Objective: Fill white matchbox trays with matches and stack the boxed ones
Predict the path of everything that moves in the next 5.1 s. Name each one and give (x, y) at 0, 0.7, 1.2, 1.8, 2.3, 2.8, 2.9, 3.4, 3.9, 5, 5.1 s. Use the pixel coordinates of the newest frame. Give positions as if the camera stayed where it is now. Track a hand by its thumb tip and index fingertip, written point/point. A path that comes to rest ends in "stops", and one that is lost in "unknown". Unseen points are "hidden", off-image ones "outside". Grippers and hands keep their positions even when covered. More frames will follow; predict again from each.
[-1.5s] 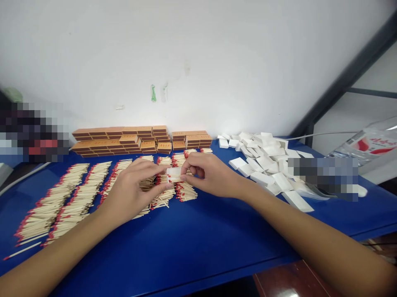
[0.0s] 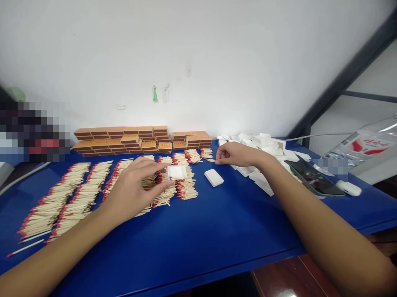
red-tipped wooden match: (212, 160) (179, 174) hidden hidden hidden hidden hidden hidden hidden hidden hidden
red-tipped wooden match: hidden hidden hidden (207, 160) (201, 165) (197, 164) (201, 162) (205, 160) (180, 176) hidden hidden
right hand: (216, 164)/(219, 164) (188, 175)/(190, 177) (210, 153)/(212, 156) (211, 160)/(214, 161) (207, 165)/(211, 167) (202, 165)/(207, 168) (204, 163)/(211, 167) (205, 161)/(214, 164) (187, 176)/(192, 179) (210, 157)/(212, 160) (209, 162)/(210, 163)

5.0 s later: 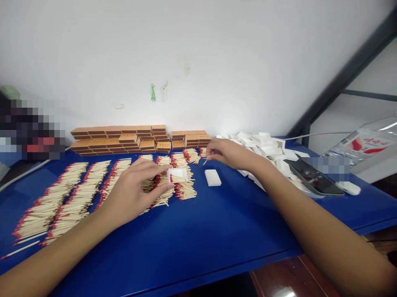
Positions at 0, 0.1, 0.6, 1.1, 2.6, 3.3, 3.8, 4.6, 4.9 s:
red-tipped wooden match: (205, 161) (206, 161) (205, 162) (178, 171) hidden hidden hidden hidden hidden
red-tipped wooden match: hidden hidden hidden hidden (198, 162) (198, 164) (182, 169) hidden hidden
right hand: (210, 157)/(211, 159) (208, 161)/(210, 162) (208, 161)/(211, 164) (183, 171)/(187, 174) (202, 161)/(205, 163) (202, 163)/(205, 166) (188, 166)/(191, 169) (201, 162)/(203, 164) (202, 162)/(205, 165)

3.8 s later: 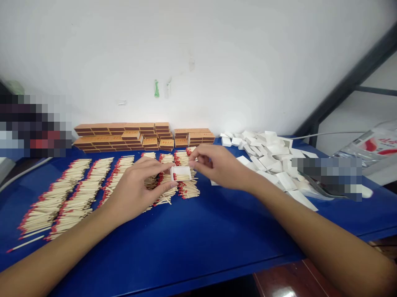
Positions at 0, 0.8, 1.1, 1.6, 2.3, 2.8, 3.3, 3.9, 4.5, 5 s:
red-tipped wooden match: hidden (198, 161) (200, 162) (182, 169) hidden hidden hidden hidden hidden hidden
red-tipped wooden match: hidden hidden hidden hidden (208, 156) (210, 159) (208, 160) (206, 158) (205, 158) (193, 161)
right hand: (192, 164)/(194, 167) (204, 160)/(206, 163) (205, 160)/(209, 163) (188, 167)/(191, 169) (214, 157)/(216, 159) (215, 162)/(220, 163) (214, 162)/(214, 161) (211, 160)/(210, 158) (210, 158)/(209, 156) (199, 159)/(203, 162)

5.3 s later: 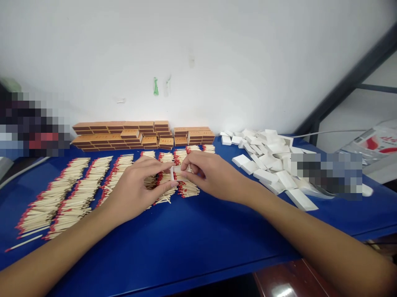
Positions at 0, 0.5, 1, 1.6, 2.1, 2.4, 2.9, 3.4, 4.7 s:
right hand: (185, 173)/(185, 173) (214, 153)/(214, 155) (214, 154)/(215, 155) (213, 154)/(212, 157) (212, 155)/(213, 157) (203, 150)/(205, 153) (200, 149)/(201, 153) (211, 153)/(211, 156) (199, 153)/(201, 155)

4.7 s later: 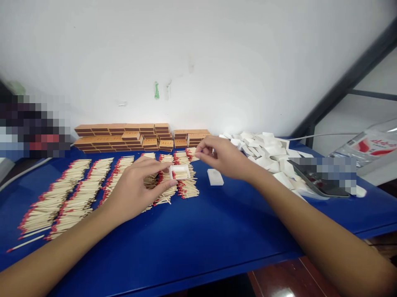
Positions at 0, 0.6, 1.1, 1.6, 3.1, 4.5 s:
right hand: (198, 154)/(200, 156) (200, 153)/(202, 157) (212, 154)/(210, 155) (212, 154)/(212, 156) (211, 153)/(210, 153) (201, 151)/(203, 154)

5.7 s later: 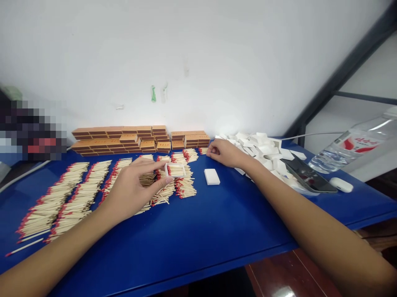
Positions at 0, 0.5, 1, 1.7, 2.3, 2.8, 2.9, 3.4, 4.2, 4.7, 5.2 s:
right hand: (210, 155)/(210, 156) (210, 154)/(210, 156) (210, 152)/(209, 154) (193, 155)/(195, 158) (208, 149)/(206, 151) (209, 152)/(208, 153) (209, 152)/(207, 152) (206, 152)/(208, 155) (192, 155)/(192, 158) (210, 153)/(209, 155) (209, 152)/(206, 153)

